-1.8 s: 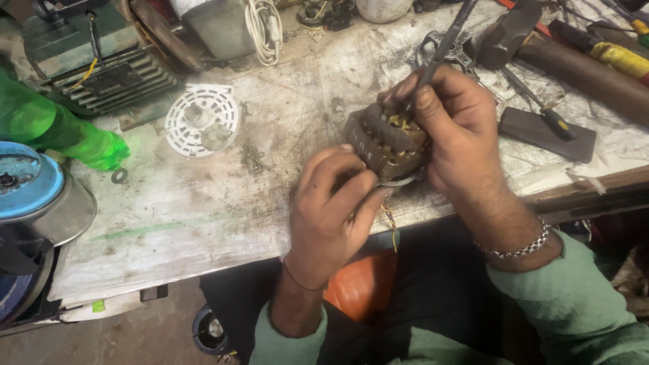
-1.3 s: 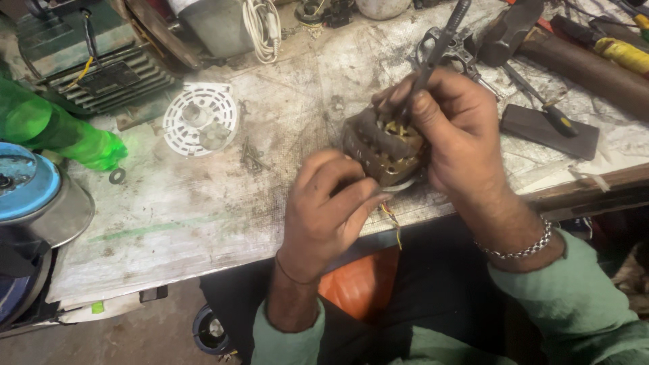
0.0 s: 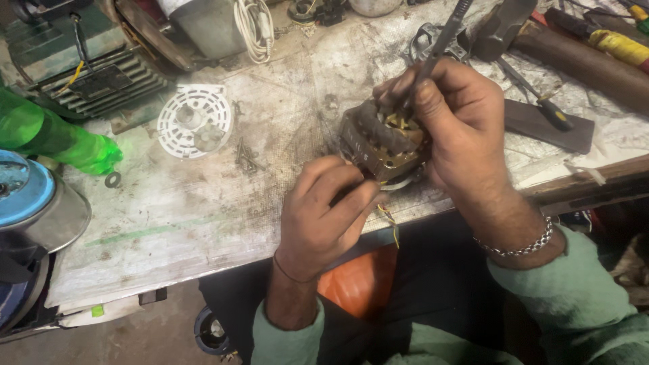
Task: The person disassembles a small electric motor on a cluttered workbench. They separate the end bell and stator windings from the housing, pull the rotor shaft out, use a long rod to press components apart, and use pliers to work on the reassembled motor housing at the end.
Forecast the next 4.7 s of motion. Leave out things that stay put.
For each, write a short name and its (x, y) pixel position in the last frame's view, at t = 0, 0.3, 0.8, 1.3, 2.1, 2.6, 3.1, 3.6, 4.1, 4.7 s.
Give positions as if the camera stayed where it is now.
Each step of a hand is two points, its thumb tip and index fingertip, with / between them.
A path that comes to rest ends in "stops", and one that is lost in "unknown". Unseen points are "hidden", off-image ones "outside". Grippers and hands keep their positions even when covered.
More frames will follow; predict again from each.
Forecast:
small electric motor with long shaft: (385, 145) (384, 147) (380, 153) (375, 155) (369, 161) (366, 165) (369, 163) (399, 169) (389, 171) (384, 175)
left hand: (380, 197)/(375, 187) (392, 202)/(366, 186) (388, 207)/(362, 190) (389, 203)/(338, 163) (388, 203)/(318, 110) (390, 204)/(318, 111) (390, 200)/(347, 140) (422, 233)/(356, 128) (419, 213)/(361, 141) (413, 216)/(361, 145)
right hand: (417, 85)/(401, 95) (413, 91)/(399, 100) (406, 107)/(393, 115) (400, 114)/(388, 120) (384, 122)/(375, 115) (388, 134)/(377, 117) (356, 224)/(379, 106) (408, 241)/(363, 128) (389, 226)/(356, 120) (385, 232)/(353, 125)

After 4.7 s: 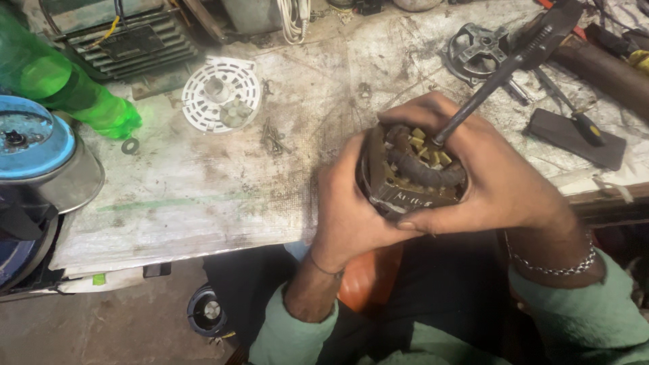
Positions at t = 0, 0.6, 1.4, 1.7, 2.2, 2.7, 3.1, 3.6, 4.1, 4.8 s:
small electric motor with long shaft: (413, 170) (412, 162) (403, 158) (402, 159) (379, 157) (363, 158) (372, 188) (380, 194) (379, 175) (384, 164)
left hand: (437, 215)/(391, 138) (439, 206)/(390, 134) (432, 199)/(374, 120) (431, 201)/(371, 116) (419, 206)/(364, 119) (387, 208)/(361, 119) (359, 259)/(372, 139) (376, 269)/(379, 128) (420, 244)/(372, 135) (436, 217)/(360, 129)
right hand: (408, 228)/(388, 117) (414, 206)/(393, 102) (395, 217)/(402, 99) (395, 222)/(408, 87) (450, 173)/(406, 75) (415, 186)/(406, 134) (437, 203)/(433, 159) (445, 208)/(444, 171) (420, 235)/(415, 193) (468, 142)/(462, 147)

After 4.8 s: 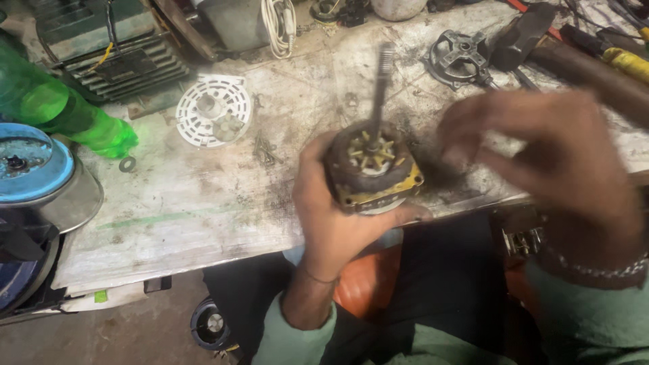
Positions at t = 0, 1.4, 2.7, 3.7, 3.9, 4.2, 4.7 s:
small electric motor with long shaft: (373, 169) (394, 180) (396, 182) (408, 192) (411, 191) (403, 188) (402, 185)
left hand: (427, 218)/(348, 137) (420, 211)/(367, 132) (421, 209)/(371, 142) (436, 218)/(385, 152) (430, 217)/(386, 150) (419, 218)/(388, 155) (419, 214)/(372, 147)
right hand: (454, 144)/(448, 148) (449, 146)/(453, 79) (434, 193)/(423, 145) (425, 199)/(433, 135) (464, 212)/(456, 134) (482, 170)/(483, 154) (470, 143)/(467, 126)

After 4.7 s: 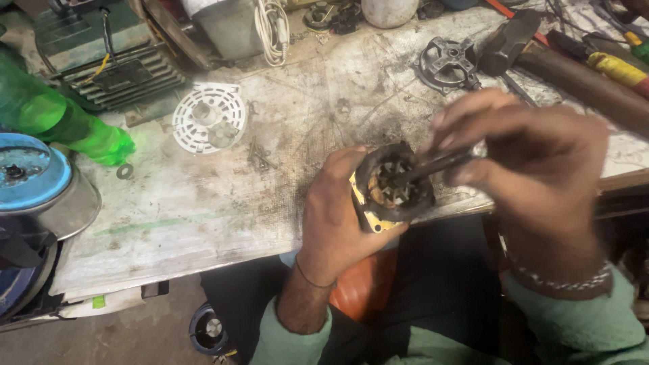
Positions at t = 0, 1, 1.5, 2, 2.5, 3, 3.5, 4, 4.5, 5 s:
small electric motor with long shaft: (392, 189) (369, 172) (369, 175) (369, 174) (370, 176) (371, 177) (368, 178) (368, 179) (370, 170) (372, 167)
silver metal end bell with side pin: (448, 65) (450, 70) (433, 105) (390, 116) (392, 108) (386, 122) (384, 121) (388, 125) (374, 152) (375, 152)
left hand: (412, 217)/(364, 152) (400, 211)/(335, 134) (397, 211)/(333, 134) (400, 213)/(334, 130) (398, 210)/(335, 132) (397, 211)/(329, 129) (404, 206)/(334, 126) (400, 206)/(334, 127) (398, 203)/(325, 124) (400, 200)/(336, 123)
right hand: (455, 148)/(452, 132) (516, 76)/(509, 77) (513, 101)/(508, 87) (498, 97)/(482, 95) (503, 91)/(484, 84) (473, 98)/(470, 89) (402, 191)/(421, 59) (412, 180)/(393, 63) (389, 199)/(374, 111) (391, 202)/(366, 109)

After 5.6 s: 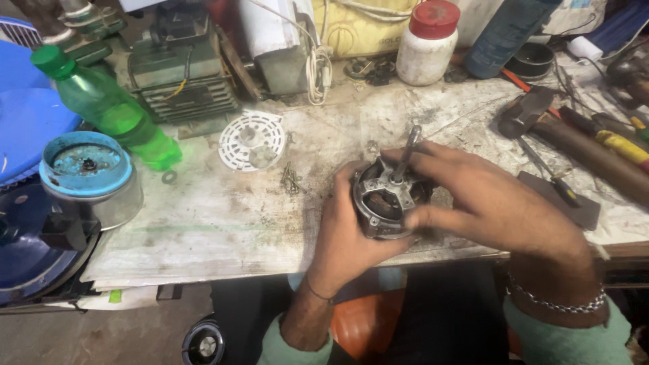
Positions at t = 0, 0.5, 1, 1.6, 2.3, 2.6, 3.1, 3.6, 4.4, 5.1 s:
pliers with red and yellow handles: (619, 145) (619, 145) (619, 145) (616, 146) (535, 168) (469, 185) (464, 196) (479, 196) (502, 138) (465, 182)
left hand: (416, 235)/(365, 162) (417, 251)/(371, 163) (407, 228)/(363, 166) (405, 221)/(359, 162) (404, 228)/(357, 163) (405, 227)/(360, 161) (408, 227)/(362, 161) (409, 228)/(363, 163) (414, 233)/(369, 161) (409, 236)/(367, 167)
right hand: (404, 225)/(387, 149) (396, 222)/(387, 156) (584, 134)/(614, 114) (596, 173)/(616, 165) (502, 185)/(502, 143) (459, 179)/(449, 145) (499, 204)/(473, 161) (502, 214)/(478, 170) (507, 187)/(505, 161) (497, 223)/(480, 187)

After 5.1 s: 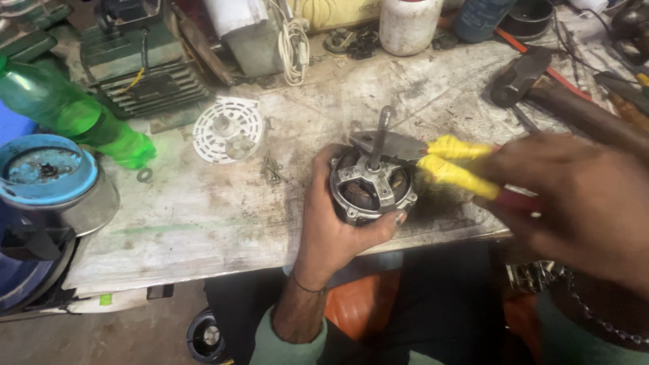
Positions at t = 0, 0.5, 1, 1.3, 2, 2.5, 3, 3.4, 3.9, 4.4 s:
small electric motor with long shaft: (372, 188) (374, 188) (368, 181) (370, 182) (372, 181) (401, 196) (407, 197) (371, 186) (333, 164) (337, 172)
silver metal end bell with side pin: (373, 179) (375, 179) (369, 167) (369, 167) (372, 165) (403, 190) (409, 191) (374, 167) (319, 147) (321, 156)
pliers with red and yellow handles: (448, 162) (460, 163) (518, 110) (510, 124) stops
left hand: (399, 219)/(352, 149) (400, 218)/(351, 147) (394, 205)/(343, 139) (400, 221)/(342, 138) (382, 221)/(351, 146) (403, 236)/(410, 187) (412, 231)/(416, 187) (392, 216)/(351, 155) (363, 189)/(301, 141) (363, 190)/(306, 155)
right hand: (492, 199)/(473, 162) (503, 208)/(488, 173) (518, 144)/(539, 118) (441, 185)/(427, 133) (424, 151)/(414, 111) (436, 172)/(434, 157) (448, 170)/(437, 143) (490, 119)/(498, 102) (387, 213)/(390, 179) (400, 203)/(407, 180)

